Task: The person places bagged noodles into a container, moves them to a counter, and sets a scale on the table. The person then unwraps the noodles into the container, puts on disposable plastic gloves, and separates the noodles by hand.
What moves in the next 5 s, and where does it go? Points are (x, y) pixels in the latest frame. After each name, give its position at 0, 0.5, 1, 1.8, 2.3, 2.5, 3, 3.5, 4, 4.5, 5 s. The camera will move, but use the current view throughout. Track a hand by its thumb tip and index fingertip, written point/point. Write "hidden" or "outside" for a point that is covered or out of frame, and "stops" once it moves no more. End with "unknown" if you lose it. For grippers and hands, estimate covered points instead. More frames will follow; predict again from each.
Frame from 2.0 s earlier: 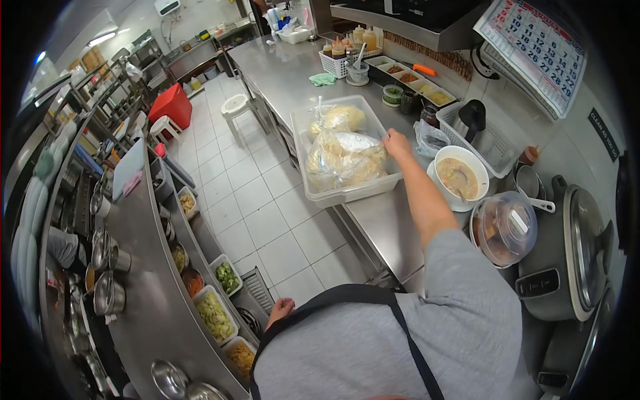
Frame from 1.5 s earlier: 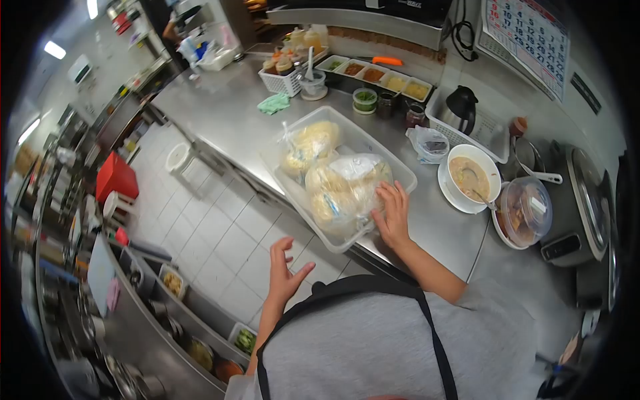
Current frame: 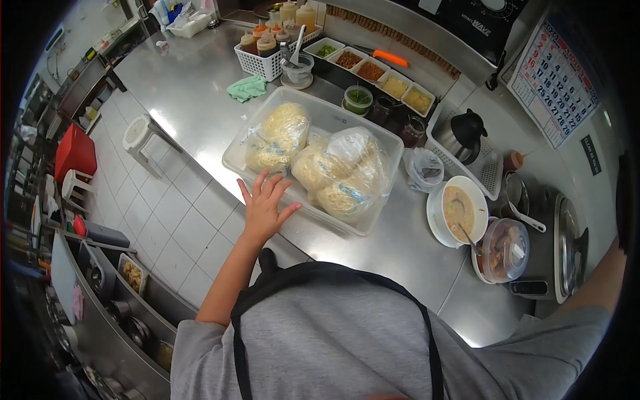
clear plastic tub: hidden (319, 157) (319, 157) (319, 157) (319, 157) (319, 157) (318, 157) (308, 158) (305, 164) stops
yellow kitchen scale: hidden hidden (435, 237) (407, 249) (409, 244) (413, 236) (413, 216) (418, 199) (413, 194) stops
large clear bag of noodle portions: (342, 173) (342, 173) (342, 173) (342, 173) (342, 173) (342, 173) (342, 173) (342, 173) (342, 173) (342, 168) (327, 126)

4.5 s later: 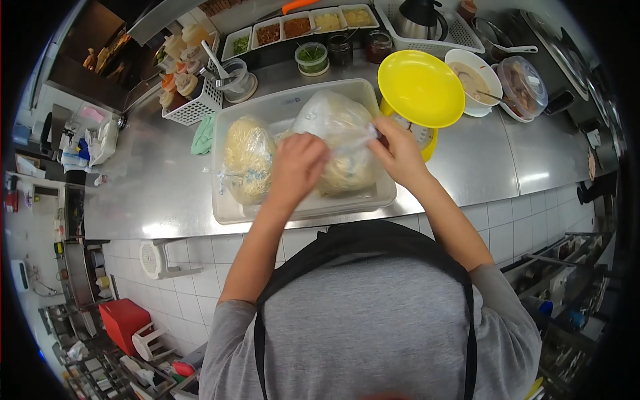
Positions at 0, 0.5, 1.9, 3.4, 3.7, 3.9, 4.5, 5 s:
large clear bag of noodle portions: (333, 140) (284, 113) (281, 115) (275, 145) (302, 121) (484, 155) (469, 174) (445, 182)
small bag of noodles: hidden (334, 147) (323, 151) (327, 173) stops
small bag of noodles: hidden (329, 186) (332, 188) (301, 201) stops
left hand: (332, 158)/(326, 144) (238, 96)/(235, 107) (318, 202)/(325, 169) (264, 188)/(264, 183) (260, 186)/(260, 181) (264, 186)/(264, 181) (270, 187)/(271, 183) unknown
right hand: (368, 138)/(371, 124) (324, 123)/(325, 95) (342, 161)/(328, 130) (268, 116)/(292, 106) (460, 31)/(464, 22) (590, 150)/(586, 143) (446, 167)/(456, 171) (397, 138)/(425, 113)

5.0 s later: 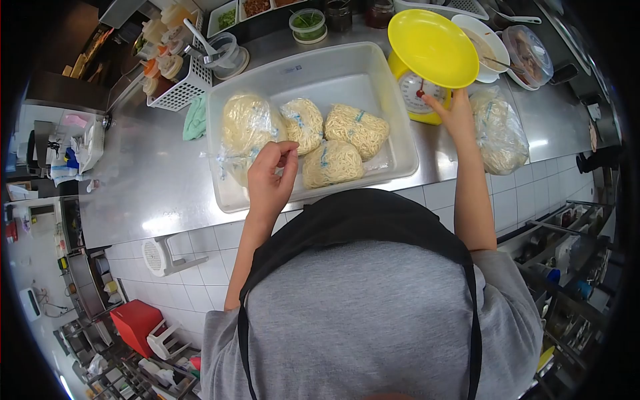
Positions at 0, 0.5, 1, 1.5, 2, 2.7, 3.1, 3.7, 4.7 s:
yellow kitchen scale: (429, 65) (418, 48) stops
small bag of noodles: (301, 125) (301, 125) (301, 125) (304, 128) (316, 105) (296, 82) (309, 102) stops
small bag of noodles: (357, 130) (357, 130) (357, 130) (348, 122) (350, 132) (346, 115) (347, 111) (348, 118) (471, 85)
right hand: (424, 94)/(448, 70) (415, 73)/(438, 54) (369, 109)/(373, 93) (363, 124)/(340, 113) (325, 118)/(330, 73) (335, 114)/(340, 82) (342, 132)/(339, 105) (341, 124)/(339, 95) (472, 108)/(483, 54)

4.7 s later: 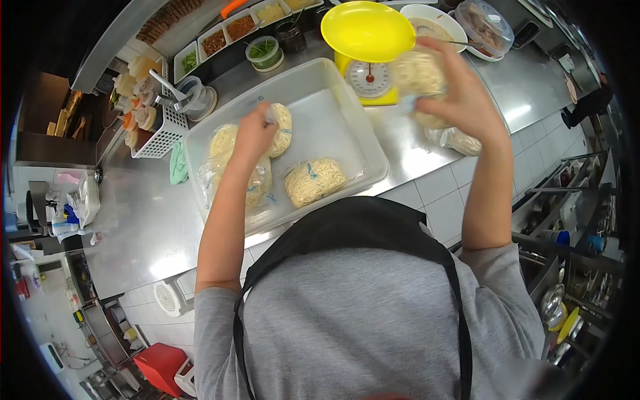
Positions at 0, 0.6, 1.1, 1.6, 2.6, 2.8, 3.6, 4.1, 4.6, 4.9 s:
clear plastic tub: (287, 148) (287, 148) (287, 148) (287, 148) (287, 148) (286, 150) (261, 187) (243, 211) (252, 201) (270, 181)
yellow kitchen scale: (368, 51) (368, 51) (368, 51) (368, 51) (368, 51) (368, 48) (310, 68) (239, 82) (220, 74) (213, 74)
small bag of noodles: (277, 129) (431, 110) (330, 143) stops
small bag of noodles: (418, 76) (454, 101) (454, 99) (460, 102) stops
small bag of noodles: (315, 182) (315, 182) (315, 182) (324, 157) (405, 122) stops
left hand: (273, 122)/(270, 109) (422, 92)/(417, 81) (328, 157)/(340, 121) (322, 163)/(321, 131) (228, 181)/(204, 162) (209, 182)/(176, 178) (192, 236)/(184, 234) (188, 264)/(181, 263) (191, 256)/(182, 253) (201, 229)/(192, 226)
right hand: (424, 98)/(423, 41) (450, 110)/(471, 82) (448, 102)/(466, 80) (376, 177)/(369, 130) (384, 94)/(390, 69) (384, 61)/(393, 42) (322, 84)/(316, 64) (251, 95)/(242, 75) (224, 83)/(226, 60) (245, 77)/(242, 58)

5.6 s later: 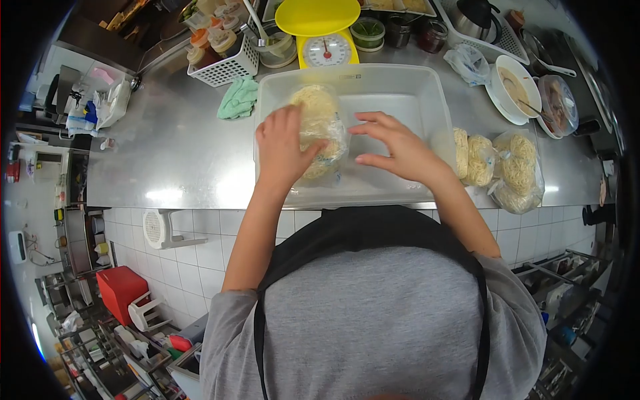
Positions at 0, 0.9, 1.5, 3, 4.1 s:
clear plastic bag for bulk noodles: (318, 130) (338, 151) (347, 131) (380, 109) (477, 137)
left hand: (320, 128)/(296, 95) (337, 126)/(329, 109) (272, 147)/(276, 136) (354, 105)/(364, 88) (360, 158)/(371, 123)
right hand: (363, 157)/(355, 127) (342, 113)/(331, 100) (408, 135)/(401, 129) (409, 56)/(389, 65) (493, 168)/(505, 146)

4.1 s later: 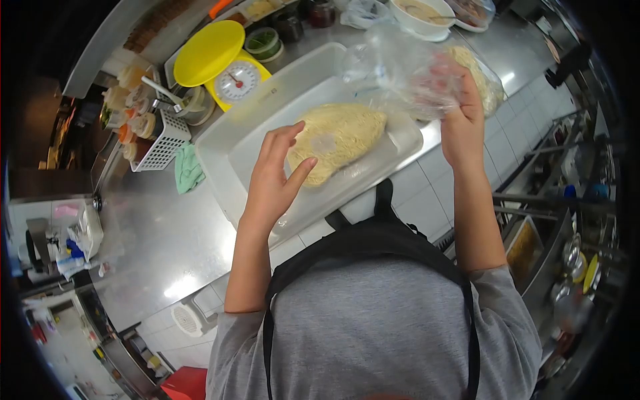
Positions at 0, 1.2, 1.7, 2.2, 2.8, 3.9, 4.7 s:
clear plastic bag for bulk noodles: (405, 72) (420, 235) (418, 215) (424, 205) (418, 213) (407, 222) (430, 272)
roll of clear plastic bags: hidden hidden hidden hidden hidden (396, 182) (605, 237)
left hand: (312, 158)/(302, 121) (418, 237)/(415, 241) (368, 179)/(363, 177) (357, 125)/(347, 122) (356, 123)/(346, 121) (403, 182)/(399, 179) unknown
right hand: (436, 89)/(435, 62) (426, 239)/(428, 236) (426, 214)/(429, 212) (432, 202)/(435, 198) (426, 208)/(428, 205) (417, 217)/(419, 215) (433, 260)/(439, 257)

